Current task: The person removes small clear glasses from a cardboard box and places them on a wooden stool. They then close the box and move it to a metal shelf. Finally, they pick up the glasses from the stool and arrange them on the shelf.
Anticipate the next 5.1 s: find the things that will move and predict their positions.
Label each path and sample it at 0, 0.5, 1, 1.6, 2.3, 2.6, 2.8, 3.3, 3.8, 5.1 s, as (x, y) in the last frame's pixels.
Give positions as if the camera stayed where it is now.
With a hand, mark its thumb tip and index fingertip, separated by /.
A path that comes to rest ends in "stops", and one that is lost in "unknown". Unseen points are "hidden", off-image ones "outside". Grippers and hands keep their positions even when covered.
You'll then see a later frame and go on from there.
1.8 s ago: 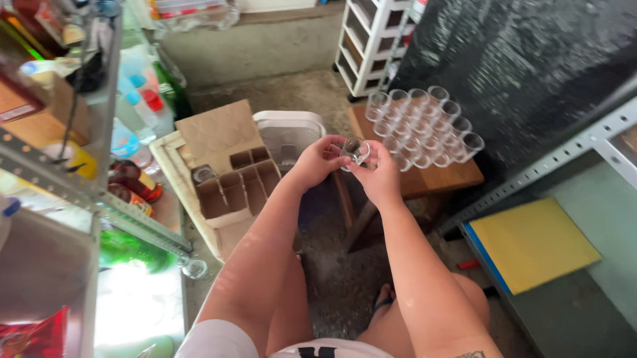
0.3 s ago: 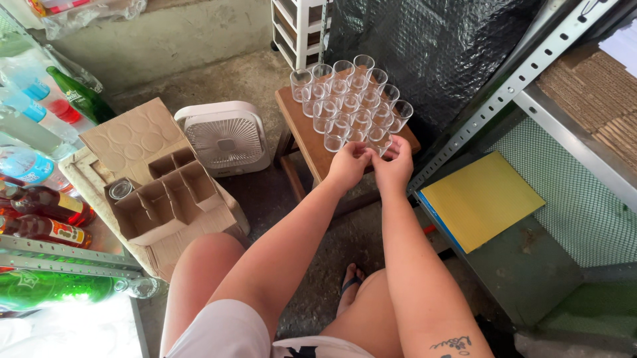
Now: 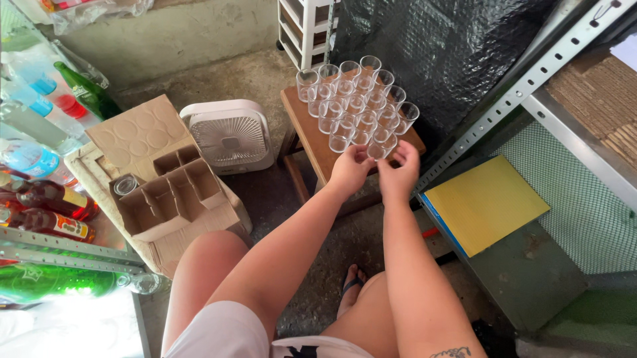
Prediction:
left hand: (376, 160)/(368, 150) (335, 198)/(328, 203) (285, 184)/(282, 195) (247, 178)/(251, 185) (225, 177)/(227, 183) (140, 160)/(145, 165) (101, 181)/(97, 161) (118, 192)/(122, 184) (129, 192)/(122, 185) (140, 195)/(123, 182)
right hand: (380, 159)/(401, 141) (287, 168)/(280, 167) (85, 276)/(96, 279) (178, 173)/(165, 168) (151, 204)/(150, 199) (214, 156)/(206, 157) (168, 172)/(162, 166) (135, 182)/(124, 178) (133, 191)/(128, 184) (123, 197)/(128, 177)

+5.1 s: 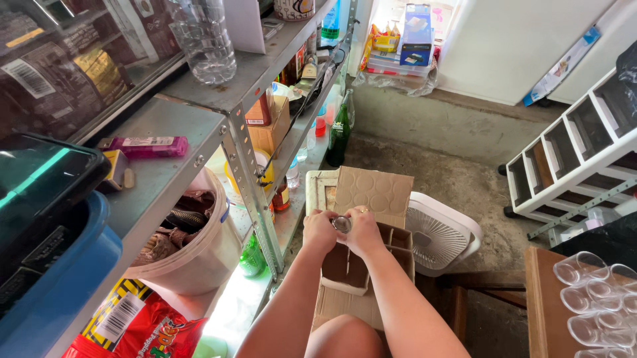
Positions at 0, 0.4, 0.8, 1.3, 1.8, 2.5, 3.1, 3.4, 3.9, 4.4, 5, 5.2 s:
small clear glass: (341, 224) (360, 221) (386, 229) (436, 253) (458, 266) (538, 322) outside outside outside outside stops
left hand: (339, 236)/(335, 217) (350, 216)/(343, 211) (384, 218)/(384, 241) (441, 250)/(426, 250) (465, 279)/(445, 253) (541, 341)/(526, 299) outside outside outside outside (476, 308)/(473, 307) (463, 303)/(460, 302)
right hand: (334, 234)/(346, 220) (351, 231)/(364, 219) (386, 240)/(408, 215) (425, 264)/(450, 249) (447, 276)/(472, 264) (520, 329)/(552, 327) outside outside outside outside outside outside

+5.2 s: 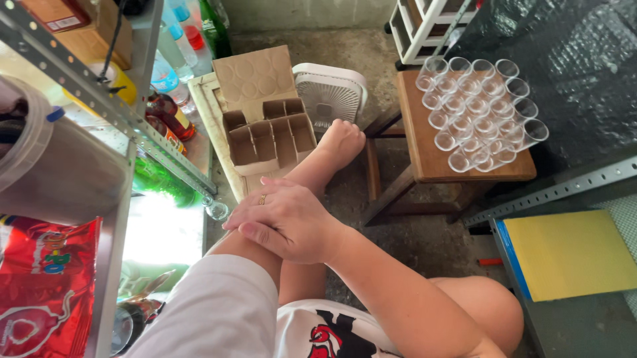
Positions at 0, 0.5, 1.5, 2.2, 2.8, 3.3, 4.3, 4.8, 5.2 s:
left hand: (355, 140)/(354, 141) (307, 136)/(305, 130) (248, 189)/(245, 204) (230, 175)/(239, 168) (242, 141)/(207, 114) (255, 140)/(246, 124) (243, 126)/(252, 130) (250, 126)/(254, 123) (242, 117)/(231, 104)
right hand: (240, 226)/(229, 227) (320, 141)/(313, 141) (324, 184)/(325, 183) (330, 155)/(323, 149) (313, 128)/(316, 110) (300, 136)/(305, 123) (264, 136)/(264, 133) (256, 141)/(255, 140) (279, 123)/(281, 109)

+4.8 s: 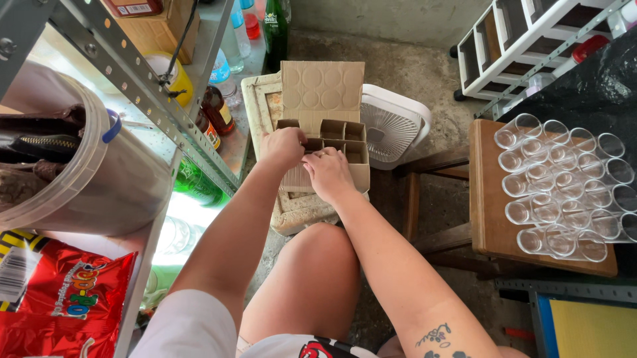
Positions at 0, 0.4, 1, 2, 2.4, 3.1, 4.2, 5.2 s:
cardboard box with dividers: (322, 139) (319, 138) (320, 139) (319, 143) (320, 153) (320, 153) (322, 155) (428, 134)
left hand: (302, 147)/(306, 144) (298, 140)/(289, 122) (305, 142)/(299, 128) (273, 81)/(278, 98) (288, 115)/(286, 110) (292, 147)/(273, 140) (297, 191)/(287, 150) (376, 181)/(372, 120)
right hand: (305, 164)/(303, 162) (336, 153)/(341, 138) (332, 153)/(341, 134) (345, 152)/(353, 131) (368, 151)/(376, 132) (362, 158)/(375, 147) (356, 195)/(359, 163) (471, 205)/(484, 163)

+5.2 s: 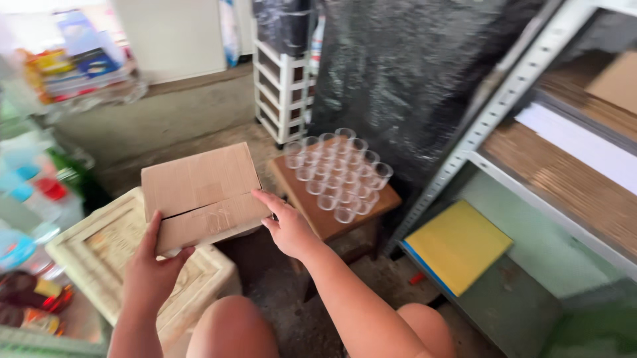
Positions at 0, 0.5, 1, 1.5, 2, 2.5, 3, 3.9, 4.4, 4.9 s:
cardboard box with dividers: (203, 197) (356, 168) (511, 184) (597, 151) outside outside outside outside (635, 96) outside
left hand: (190, 252)/(157, 212) (340, 219)/(319, 171) (486, 225)/(488, 166) (541, 177)/(563, 113) (591, 149)/(611, 85) (607, 137)/(628, 75) (610, 112)/(617, 62) (618, 86)/(611, 42) (609, 84)/(580, 42) (576, 95)/(556, 53)
right hand: (268, 221)/(253, 192) (418, 222)/(422, 191) (591, 275)/(618, 242) outside outside outside outside outside outside outside

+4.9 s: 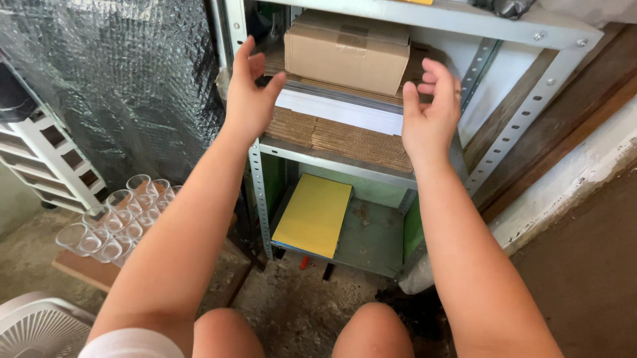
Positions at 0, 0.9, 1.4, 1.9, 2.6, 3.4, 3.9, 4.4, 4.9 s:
small clear glass: hidden (176, 268) (176, 268) (176, 268) (176, 268) (181, 270) (301, 221) (433, 185) (451, 177)
left hand: (281, 73)/(250, 41) (287, 300)/(289, 292) (282, 318)/(281, 316) (268, 306)/(271, 302) (165, 286)/(153, 279) (181, 285)/(163, 277) (300, 237)/(286, 222) (432, 199)/(418, 187) (445, 190)/(436, 177)
right hand: (411, 88)/(425, 64) (280, 298)/(277, 296) (277, 315)/(269, 313) (267, 302)/(259, 298) (191, 277)/(195, 262) (178, 284)/(195, 267) (302, 237)/(314, 222) (432, 197)/(447, 191) (445, 189)/(463, 185)

